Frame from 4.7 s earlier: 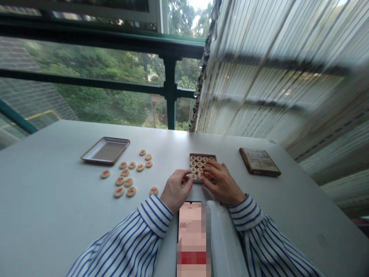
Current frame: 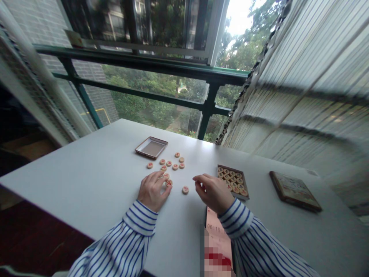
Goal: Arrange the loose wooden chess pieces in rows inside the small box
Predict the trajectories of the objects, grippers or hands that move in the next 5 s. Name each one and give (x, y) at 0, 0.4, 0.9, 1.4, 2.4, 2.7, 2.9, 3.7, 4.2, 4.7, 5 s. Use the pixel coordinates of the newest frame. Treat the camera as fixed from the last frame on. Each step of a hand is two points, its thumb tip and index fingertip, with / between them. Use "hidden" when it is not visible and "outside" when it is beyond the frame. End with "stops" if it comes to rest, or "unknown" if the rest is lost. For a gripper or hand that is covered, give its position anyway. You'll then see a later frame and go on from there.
round wooden chess piece with red character: (169, 183) (172, 181) (191, 175) (213, 170) (223, 177) (222, 178) (224, 178) (222, 176) stops
left hand: (169, 184)/(169, 179) (172, 184)/(172, 178) (191, 179)/(190, 172) (213, 174)/(213, 168) (223, 182)/(223, 175) (222, 183)/(222, 175) (222, 182)/(222, 175) (223, 178)/(220, 176) (221, 175)/(218, 173) stops
right hand: (198, 183)/(192, 181) (212, 179)/(206, 176) (228, 174)/(221, 170) (233, 174)/(227, 171) (226, 178)/(222, 175) (225, 178)/(221, 177) stops

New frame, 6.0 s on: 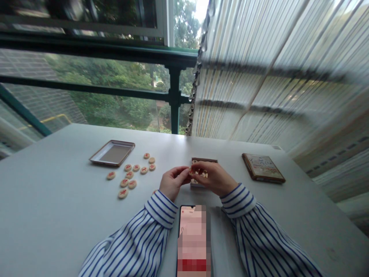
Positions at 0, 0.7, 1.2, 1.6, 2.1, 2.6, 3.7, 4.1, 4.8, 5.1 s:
round wooden chess piece with red character: (192, 172) (193, 172) (197, 173) (195, 176) (194, 177) stops
left hand: (190, 170)/(190, 169) (192, 170)/(191, 170) (189, 173)/(189, 171) (188, 173)/(189, 171) (189, 174)/(189, 171) (189, 174)/(190, 172) (189, 173)/(189, 172) (189, 174)/(189, 173) (189, 174)/(189, 173) (196, 184)/(192, 171)
right hand: (193, 175)/(190, 171) (194, 175)/(191, 171) (196, 177)/(195, 174) (195, 179)/(196, 176) (194, 180)/(196, 178) (194, 181)/(194, 178) (195, 181)/(195, 180) (195, 181)/(195, 179) (202, 175)/(200, 171) (218, 162)/(218, 163)

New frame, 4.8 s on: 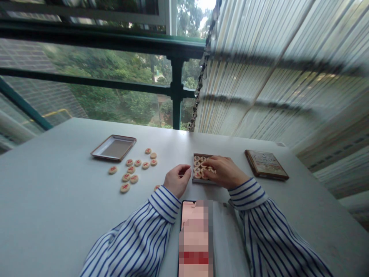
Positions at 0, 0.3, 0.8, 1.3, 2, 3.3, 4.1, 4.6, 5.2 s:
left hand: (191, 170)/(191, 168) (198, 179)/(194, 167) (194, 182)/(195, 168) (193, 181)/(196, 168) (196, 177)/(196, 166) (135, 156)/(134, 151) (125, 162)/(123, 157) (127, 162)/(124, 160) (131, 167)/(131, 161)
right hand: (204, 171)/(202, 167) (221, 158)/(220, 159) (221, 166)/(221, 170) (222, 166)/(221, 170) (218, 161)/(219, 159) (187, 161)/(185, 160) (148, 162)/(147, 163) (144, 164)/(142, 163) (144, 168)/(142, 167)

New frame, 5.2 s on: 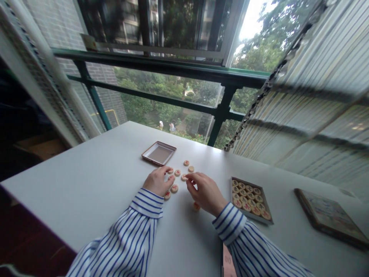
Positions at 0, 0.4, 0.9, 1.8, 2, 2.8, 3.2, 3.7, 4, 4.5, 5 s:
round wooden chess piece with red character: (171, 178) (171, 178) (172, 178) (177, 173) (181, 174) (224, 184) (237, 188) (237, 193) (239, 194) (239, 193) (238, 192)
left hand: (172, 176)/(173, 170) (173, 178)/(174, 171) (173, 177)/(175, 171) (179, 174)/(177, 164) (183, 175)/(180, 165) (223, 186)/(225, 174) (238, 193)/(238, 181) (236, 197)/(235, 186) (237, 199)/(238, 188) (237, 198)/(234, 188) (237, 196)/(233, 189)
right hand: (189, 182)/(185, 179) (190, 183)/(186, 181) (191, 184)/(187, 183) (199, 180)/(195, 178) (209, 180)/(204, 177) (244, 188)/(236, 184) (253, 188)/(246, 187) (243, 193)/(237, 192) (242, 193)/(234, 193) (243, 192)/(235, 191) (243, 191)/(236, 190)

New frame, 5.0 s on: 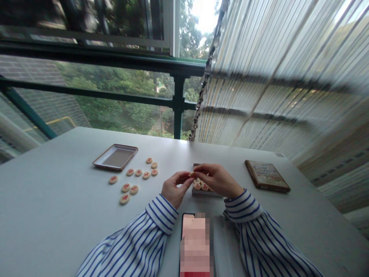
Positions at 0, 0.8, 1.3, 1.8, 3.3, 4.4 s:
right hand: (195, 174)/(191, 175) (196, 174)/(192, 175) (194, 176)/(190, 177) (196, 174)/(192, 175) (193, 180)/(190, 178) (199, 178)/(198, 177)

